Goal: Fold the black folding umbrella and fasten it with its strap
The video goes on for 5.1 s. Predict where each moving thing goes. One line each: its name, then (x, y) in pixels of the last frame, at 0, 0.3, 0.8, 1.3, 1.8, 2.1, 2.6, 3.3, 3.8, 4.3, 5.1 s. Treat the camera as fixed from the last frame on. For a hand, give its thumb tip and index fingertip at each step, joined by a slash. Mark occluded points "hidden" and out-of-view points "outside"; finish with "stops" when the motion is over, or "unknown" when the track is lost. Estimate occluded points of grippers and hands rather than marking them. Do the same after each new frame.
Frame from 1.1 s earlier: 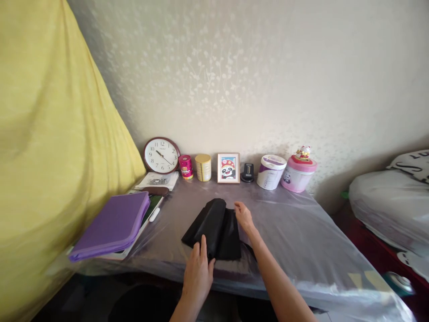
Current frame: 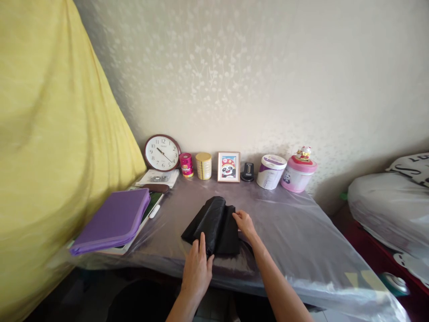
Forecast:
right hand: (234, 214)/(233, 216) (234, 213)/(234, 212) (233, 211)/(235, 209) (237, 212)/(236, 220) (227, 201)/(226, 208) (218, 200)/(220, 200) (210, 204)/(213, 201) (207, 213)/(204, 209) (208, 208)/(203, 208) (233, 206)/(230, 203) (214, 213)/(220, 207)

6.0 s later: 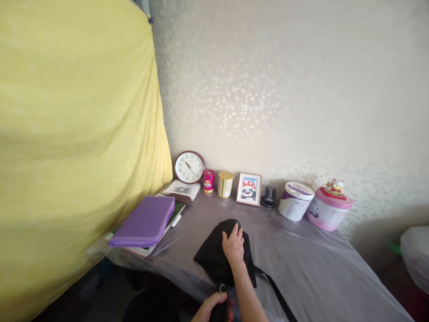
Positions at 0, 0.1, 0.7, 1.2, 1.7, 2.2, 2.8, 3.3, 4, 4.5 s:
black folding umbrella: (225, 256) (225, 256) (231, 257) (237, 261) (237, 257) (240, 257) (243, 259) (240, 261) (239, 267) (238, 276)
left hand: (228, 289)/(232, 306) (232, 293)/(232, 305) (228, 313)/(220, 287) (246, 310)/(245, 312) (248, 315)/(246, 315) (246, 313)/(243, 304) (242, 316)/(230, 284) (239, 320)/(229, 282) outside/(232, 281) outside/(225, 286)
right hand: (226, 233)/(237, 225) (227, 233)/(238, 226) (232, 236)/(245, 234) (242, 241)/(245, 239) (243, 240)/(241, 235) (248, 241)/(245, 236) (246, 241)/(246, 236) (243, 243)/(245, 237) (241, 245)/(245, 241) unknown

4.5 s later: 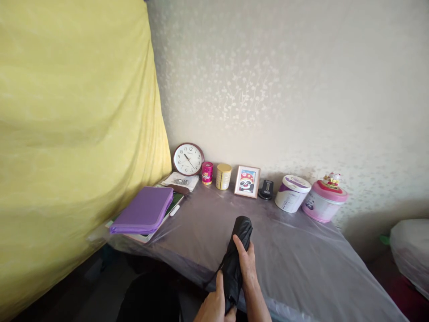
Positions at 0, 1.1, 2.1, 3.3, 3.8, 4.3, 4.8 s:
black folding umbrella: (233, 262) (235, 261) (233, 264) (228, 263) (228, 260) (223, 257) (221, 253)
left hand: (231, 310)/(221, 270) (234, 313)/(232, 276) (226, 316)/(223, 266) (231, 279)/(228, 246) (234, 274)/(234, 253) (230, 268)/(231, 257) (226, 261)/(225, 254)

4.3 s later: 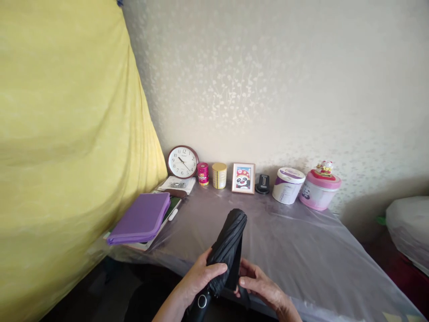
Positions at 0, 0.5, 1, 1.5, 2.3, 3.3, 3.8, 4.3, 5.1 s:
black folding umbrella: (222, 256) (219, 252) (217, 250) (218, 251) (210, 246) (234, 272) (236, 277) (223, 265) (215, 249)
left hand: (228, 266)/(229, 254) (224, 259)/(224, 252) (222, 256)/(221, 250) (222, 256)/(221, 247) (212, 248)/(213, 249) (229, 298)/(224, 241) (228, 305)/(222, 241) (223, 282)/(225, 243) (220, 257)/(221, 240)
right hand: (241, 282)/(231, 266) (251, 264)/(245, 254) (247, 250)/(241, 249) (247, 247)/(243, 247) (254, 255)/(247, 265) (231, 260)/(226, 252) (224, 258)/(218, 257) (236, 277)/(235, 283) (240, 256)/(236, 252)

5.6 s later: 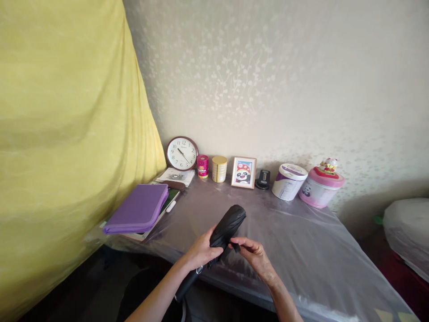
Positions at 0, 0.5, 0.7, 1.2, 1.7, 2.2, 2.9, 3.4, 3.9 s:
left hand: (220, 248)/(222, 228) (219, 249)/(219, 226) (216, 249)/(217, 228) (214, 251)/(222, 237) (213, 254)/(221, 242) (206, 259)/(210, 235) (196, 262)/(211, 237) (197, 259)/(209, 234) unknown
right hand: (238, 246)/(232, 241) (238, 243)/(232, 243) (237, 243)/(232, 241) (235, 244)/(230, 245) (223, 233)/(221, 229) (230, 222)/(226, 221) (222, 230)/(214, 226) (250, 238)/(246, 237) (262, 242)/(258, 240)

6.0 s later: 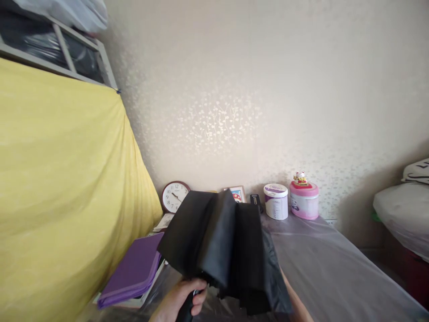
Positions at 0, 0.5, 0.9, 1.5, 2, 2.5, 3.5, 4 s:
black folding umbrella: (218, 248) (226, 260) (228, 259) (235, 267) (242, 272) (238, 271) (241, 275) (242, 270)
left hand: (206, 282)/(198, 289) (215, 287)/(213, 288) (223, 290)/(221, 278) (221, 301)/(222, 279) (222, 307)/(221, 272) (221, 311)/(221, 277) (228, 313)/(223, 286) (227, 314)/(234, 277)

